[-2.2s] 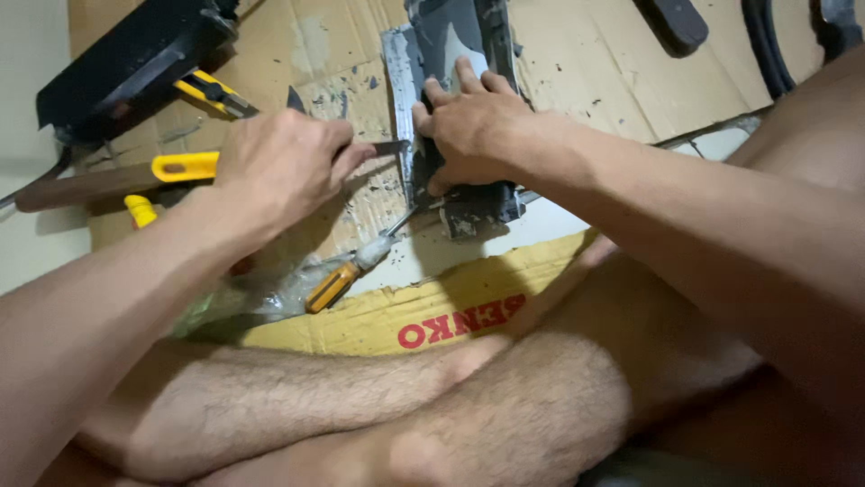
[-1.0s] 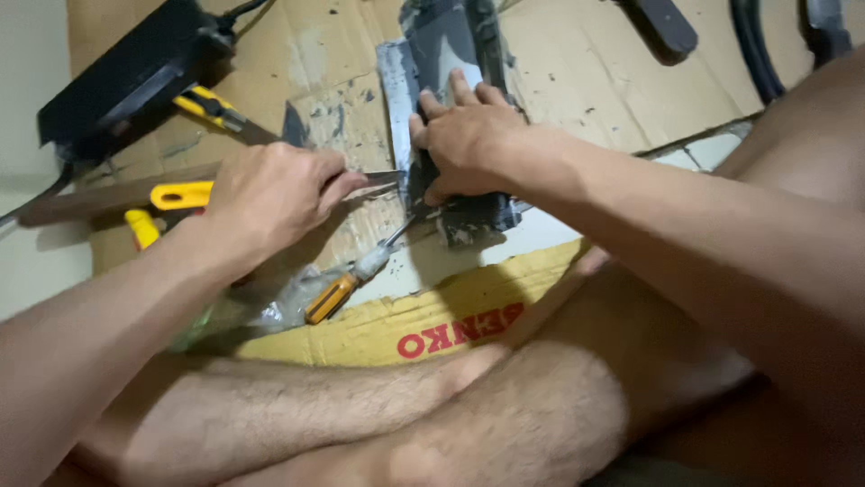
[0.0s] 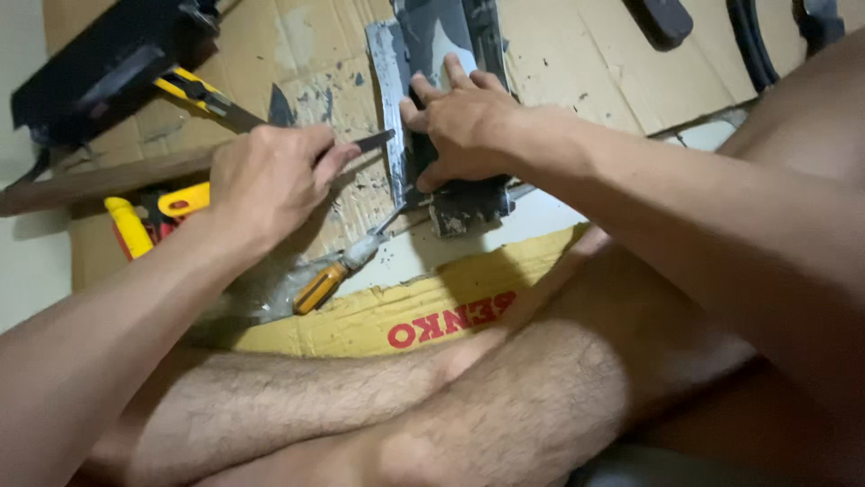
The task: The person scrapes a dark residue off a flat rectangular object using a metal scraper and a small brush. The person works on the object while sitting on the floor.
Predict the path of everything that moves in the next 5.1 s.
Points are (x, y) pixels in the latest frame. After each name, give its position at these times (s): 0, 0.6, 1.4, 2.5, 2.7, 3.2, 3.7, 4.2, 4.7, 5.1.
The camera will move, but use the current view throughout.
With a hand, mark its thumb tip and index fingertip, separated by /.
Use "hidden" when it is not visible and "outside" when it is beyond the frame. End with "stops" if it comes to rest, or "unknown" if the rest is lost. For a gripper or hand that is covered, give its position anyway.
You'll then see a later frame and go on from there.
metal casing with dark residue: (441, 97) (439, 99) (442, 97) (437, 95) (444, 107) (441, 135) (437, 129) stops
yellow-handled knife: (278, 170) (282, 183) (267, 168) (280, 176) (293, 195) (326, 238) (305, 249) (306, 272) (309, 288) (297, 270)
left hand: (354, 148)/(321, 170) (359, 160)/(325, 175) (355, 145)/(316, 171) (355, 152)/(319, 184) (364, 169)/(332, 192) (394, 214)/(370, 225) (365, 216)/(341, 235) (376, 223)/(349, 230) (353, 242)/(354, 243) (365, 218)/(339, 231)
right hand: (416, 189)/(397, 103) (418, 190)/(397, 103) (417, 190)/(397, 102) (413, 188)/(396, 100) (439, 38)/(491, 19) (455, 130)/(481, 114) (451, 147)/(470, 113) (445, 146)/(468, 101) stops

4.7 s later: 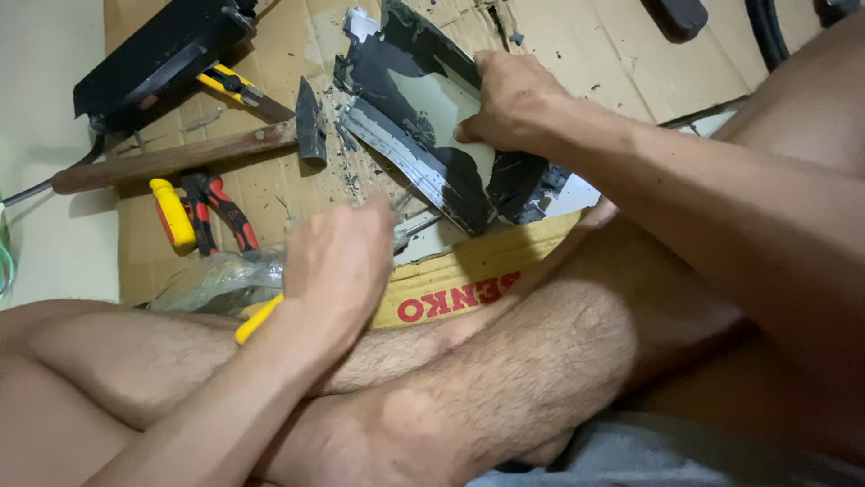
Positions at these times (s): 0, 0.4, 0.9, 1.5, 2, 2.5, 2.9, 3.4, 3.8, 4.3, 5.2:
metal casing with dark residue: (450, 122) (449, 120) (449, 122) (447, 124) (448, 122) (448, 122) (451, 123) (450, 126) (448, 123) (456, 89) (465, 81)
yellow-handled knife: (327, 265) (317, 247) (316, 247) (322, 245) (322, 248) (323, 247) (334, 266) (332, 266) (299, 221) (326, 244) (326, 244)
left hand: (369, 222)/(370, 224) (381, 199)/(357, 212) (365, 207)/(395, 213) (363, 209)/(366, 213) (384, 212)/(360, 221) (378, 211)/(359, 216) (398, 235)/(380, 238) (392, 236)/(377, 241) (356, 190)/(364, 205) (327, 124)/(314, 161) outside/(381, 2)
right hand: (456, 139)/(481, 95) (455, 137)/(481, 96) (455, 140)/(477, 101) (455, 139)/(479, 93) (451, 138)/(475, 110) (454, 138)/(481, 116) (454, 140)/(479, 117) (453, 141)/(485, 113) (451, 137)/(480, 111) (466, 96)/(507, 82) (477, 93)/(518, 95)

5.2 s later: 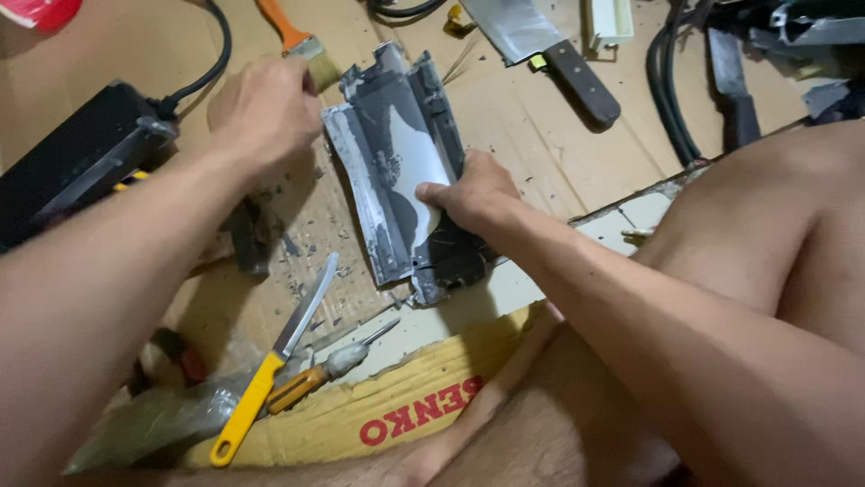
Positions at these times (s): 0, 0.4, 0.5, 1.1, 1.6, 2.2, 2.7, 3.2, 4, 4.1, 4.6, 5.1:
metal casing with dark residue: (403, 176) (401, 179) (399, 178) (401, 177) (403, 175) (442, 180) (433, 181) (431, 178) (421, 195) stops
orange-handled paintbrush: (293, 38) (299, 37) (301, 35) (271, 44) (290, 171) (289, 169) (321, 217) (362, 238) (281, 236) (356, 273) (291, 230) (340, 250)
left hand: (299, 92)/(307, 105) (283, 118)/(314, 87) (283, 125)/(310, 89) (296, 96)/(295, 98) (256, 206)/(255, 182) (296, 185)/(262, 204) (308, 253)/(340, 219) (337, 248)/(328, 248) (252, 252)/(264, 261) (284, 318)/(370, 279) (251, 252)/(283, 257) (330, 284)/(344, 268)
right hand: (416, 188)/(457, 183) (415, 188)/(457, 186) (414, 187)/(456, 184) (414, 186)/(457, 184) (413, 190)/(441, 175) (453, 200)/(488, 168) (449, 198)/(481, 172) (444, 194)/(480, 168) (438, 202)/(471, 176) (437, 201)/(463, 172) (434, 204)/(463, 177) (428, 204)/(458, 172)

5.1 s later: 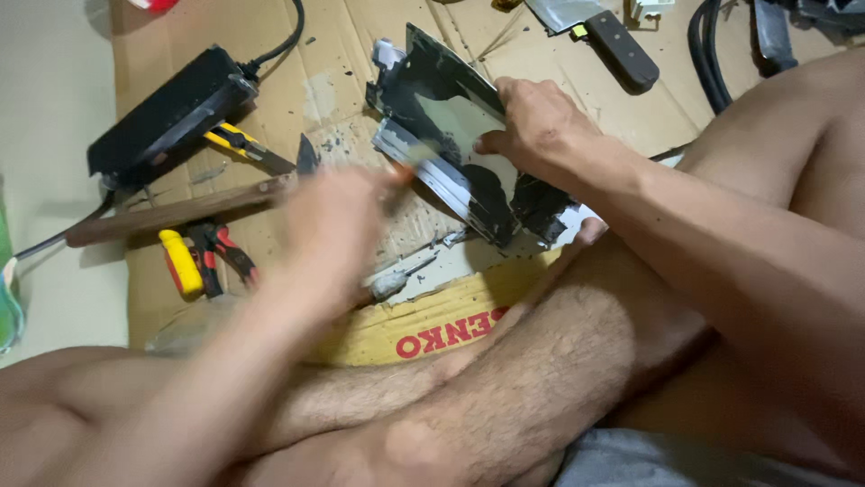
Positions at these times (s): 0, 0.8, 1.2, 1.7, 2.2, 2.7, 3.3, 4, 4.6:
metal casing with dark residue: (466, 141) (463, 143) (463, 143) (452, 157) stops
yellow-handled knife: (329, 280) (329, 280) (329, 280) (342, 257) (350, 254) stops
orange-handled paintbrush: (395, 177) (436, 248) (335, 216) (333, 223) stops
left hand: (385, 205)/(396, 197) (412, 245)/(419, 241) (332, 237)/(328, 236) (357, 249)/(356, 234) (373, 223)/(367, 262) (375, 225)/(366, 274) (371, 227)/(374, 260) (381, 220)/(368, 265) (374, 216)/(367, 261)
right hand: (474, 147)/(502, 121) (470, 149)/(499, 117) (470, 150)/(502, 116) (465, 168)/(495, 127) (464, 166)/(486, 129) (462, 169)/(494, 134) (459, 167)/(491, 128) (461, 170)/(491, 136) (463, 170)/(492, 139)

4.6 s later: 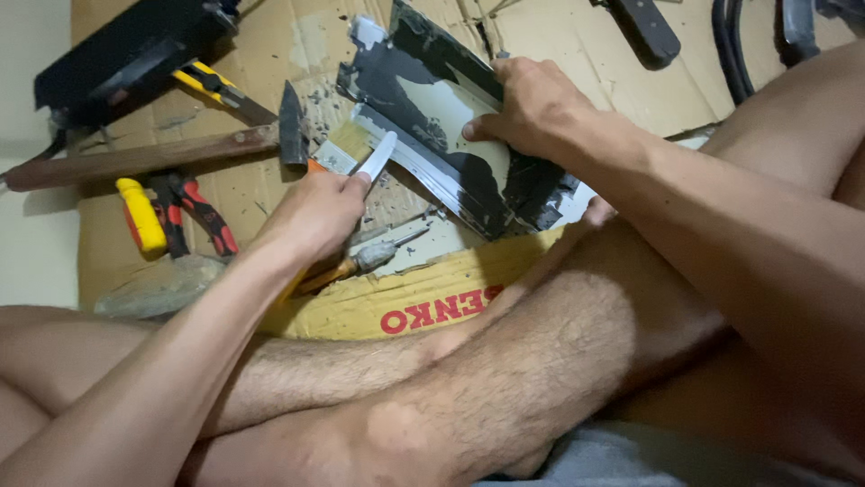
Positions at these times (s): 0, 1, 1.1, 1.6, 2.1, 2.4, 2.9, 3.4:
yellow-handled knife: (338, 214) (332, 212) (339, 222) (346, 215) (323, 218) (327, 206) (315, 208) (321, 215)
left hand: (365, 176)/(355, 225) (359, 190)/(358, 235) (363, 192)/(357, 241) (383, 194)/(362, 225) (345, 189)/(341, 199) (363, 172)/(349, 187) (342, 179)/(343, 199) (358, 193)/(353, 204)
right hand: (465, 134)/(499, 103) (463, 138)/(501, 104) (463, 140)/(498, 106) (465, 139)/(498, 102) (429, 170)/(397, 69) (420, 169)/(413, 116) stops

